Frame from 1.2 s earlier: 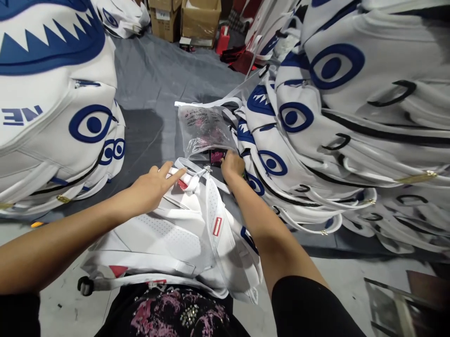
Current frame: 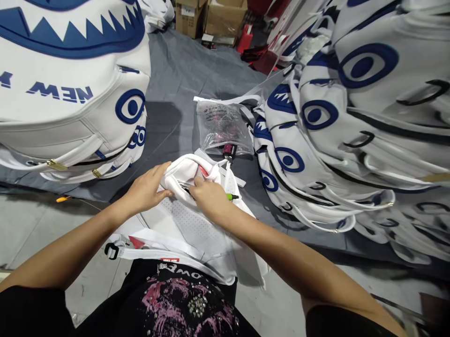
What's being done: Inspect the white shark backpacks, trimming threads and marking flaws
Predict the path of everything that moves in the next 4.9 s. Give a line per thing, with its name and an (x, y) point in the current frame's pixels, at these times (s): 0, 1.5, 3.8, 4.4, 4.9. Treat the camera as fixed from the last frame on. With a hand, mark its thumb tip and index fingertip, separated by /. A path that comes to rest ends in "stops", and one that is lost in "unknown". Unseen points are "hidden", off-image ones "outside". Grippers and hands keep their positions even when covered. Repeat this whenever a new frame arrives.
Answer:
green and black pen tool: (229, 197) (288, 32) (212, 189) (236, 209) (249, 217)
white shark backpack: (193, 225) hidden (223, 76) stops
white shark backpack: (70, 70) (70, 70) (182, 174) (185, 177) (181, 175)
right hand: (235, 192)/(232, 194) (381, 7)/outside (252, 211)/(246, 198) (271, 226)/(270, 220) (277, 221)/(281, 217)

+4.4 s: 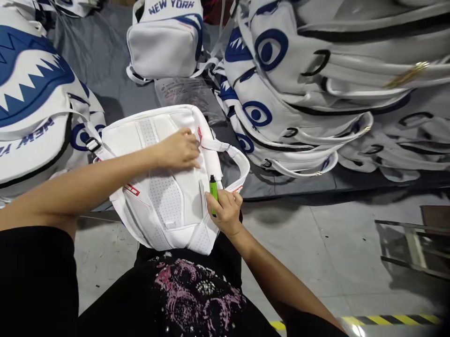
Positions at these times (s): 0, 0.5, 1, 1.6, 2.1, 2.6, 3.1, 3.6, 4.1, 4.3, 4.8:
green and black pen tool: (214, 194) (221, 197) (227, 177) (218, 170) (223, 166) (217, 176) (214, 190) (196, 230) (196, 226) (197, 234) (201, 215)
white shark backpack: (169, 178) (166, 175) (155, 174) (157, 171) (156, 170) (152, 178) (123, 217) outside outside outside (157, 260)
left hand: (240, 163)/(228, 157) (231, 172)/(227, 169) (228, 172)/(230, 175) (228, 172)/(232, 174) (229, 172)/(234, 172) (229, 172)/(233, 173) (224, 164)/(224, 153) (221, 208)/(209, 196) (202, 191)/(207, 168) (224, 174)/(236, 130) (223, 172)/(236, 133)
right hand: (253, 199)/(248, 195) (251, 193)/(252, 188) (246, 168)/(251, 172) (235, 162)/(245, 169) (235, 161)/(246, 168) (234, 167)/(242, 172) (240, 178)/(239, 171) (223, 217)/(217, 207) (230, 214)/(221, 215) (231, 217)/(221, 215) (235, 204)/(227, 195)

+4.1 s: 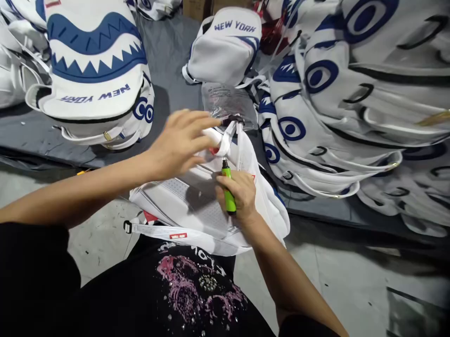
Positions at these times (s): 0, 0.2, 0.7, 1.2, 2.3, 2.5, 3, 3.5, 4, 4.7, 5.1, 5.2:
green and black pen tool: (229, 188) (225, 197) (229, 185) (239, 142) (259, 164) (240, 169) (242, 172) (232, 170) (231, 170) (223, 164) (217, 159) (218, 160)
white shark backpack: (211, 198) (207, 193) (214, 191) (211, 184) (219, 179) (219, 181) (218, 177) (217, 179) (217, 181) (219, 188) stops
left hand: (243, 161)/(252, 144) (256, 160)/(281, 123) (253, 160)/(277, 128) (251, 151)/(272, 126) (258, 157)/(273, 127) (254, 155)/(273, 127) (273, 160)/(274, 126) (267, 156)/(273, 127) (262, 157)/(273, 126) (237, 161)/(264, 126) (234, 153)/(263, 126) (233, 153)/(263, 127)
right hand: (258, 188)/(256, 182) (256, 193)/(252, 185) (261, 185)/(258, 174) (256, 162)/(270, 139) (283, 167)/(286, 157) (267, 169)/(264, 164) (268, 174)/(263, 167) (260, 172)/(254, 169) (258, 169)/(254, 168) (252, 165)/(247, 162) (244, 163)/(239, 159) (246, 163)/(241, 159)

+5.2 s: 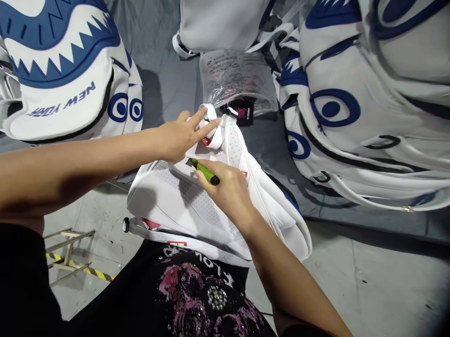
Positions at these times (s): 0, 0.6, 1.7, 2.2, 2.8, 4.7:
black and pink tag: (244, 113) (244, 113) (244, 113) (244, 113) (244, 113) (244, 89)
left hand: (225, 156)/(260, 119) (223, 156)/(247, 110) (220, 151)/(247, 114) stops
right hand: (238, 172)/(233, 165) (230, 169)/(227, 164) (228, 168)/(225, 165) (229, 168)/(226, 163) (231, 169)/(227, 162) (298, 127)/(288, 118)

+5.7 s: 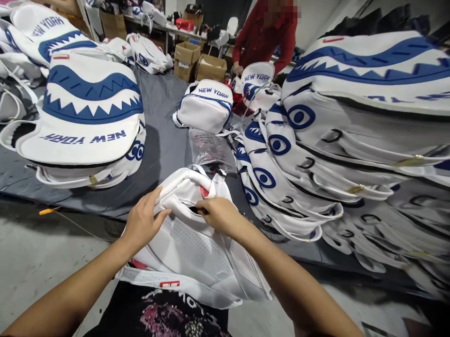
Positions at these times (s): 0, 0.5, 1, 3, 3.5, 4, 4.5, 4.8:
green and black pen tool: (230, 209) (221, 205) hidden (264, 235) (229, 247) (228, 225) (227, 209) (231, 215)
white shark backpack: (193, 242) (185, 238) (183, 245) (205, 83) stops
white shark backpack: (88, 114) (88, 114) (88, 114) (58, 129) (5, 82) (168, 219) (178, 198) (182, 203)
left hand: (207, 209)/(201, 188) (207, 207)/(203, 190) (202, 206)/(202, 191) (184, 150)/(170, 126) (49, 12)/(44, 30) (155, 233)/(152, 212) (221, 259)/(227, 243) (268, 208)/(263, 195)
right hand: (245, 211)/(240, 215) (231, 210)/(230, 213) (221, 205)/(220, 205) (271, 216)/(264, 212) (252, 236)/(247, 224) (277, 216)/(272, 201) (261, 220)/(266, 214) (263, 221)/(264, 216)

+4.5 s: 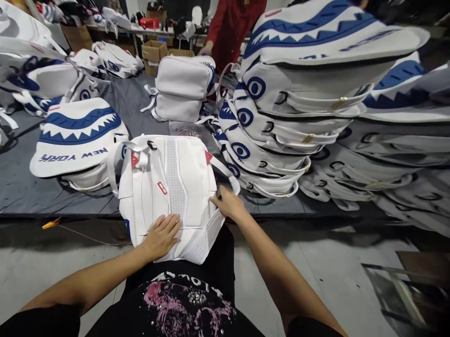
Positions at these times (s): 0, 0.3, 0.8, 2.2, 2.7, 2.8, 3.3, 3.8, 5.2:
green and black pen tool: (219, 196) (223, 199) (224, 199) (261, 184) (237, 190) (240, 187) (230, 183) (231, 179) (233, 175)
white shark backpack: (172, 195) (181, 193) (186, 186) (195, 173) (188, 176) (188, 175) (187, 174) (187, 173) (189, 170)
left hand: (221, 238)/(225, 225) (252, 184)/(247, 175) (232, 169)/(222, 163) (237, 182)/(233, 176) (234, 182)/(233, 185) stops
right hand: (251, 198)/(254, 192) (251, 197)/(253, 194) (250, 196)/(248, 191) (276, 173)/(275, 166) (249, 182)/(251, 183) (250, 179)/(253, 182) (243, 178)/(247, 185) (240, 175)/(246, 183) (240, 172)/(246, 182)

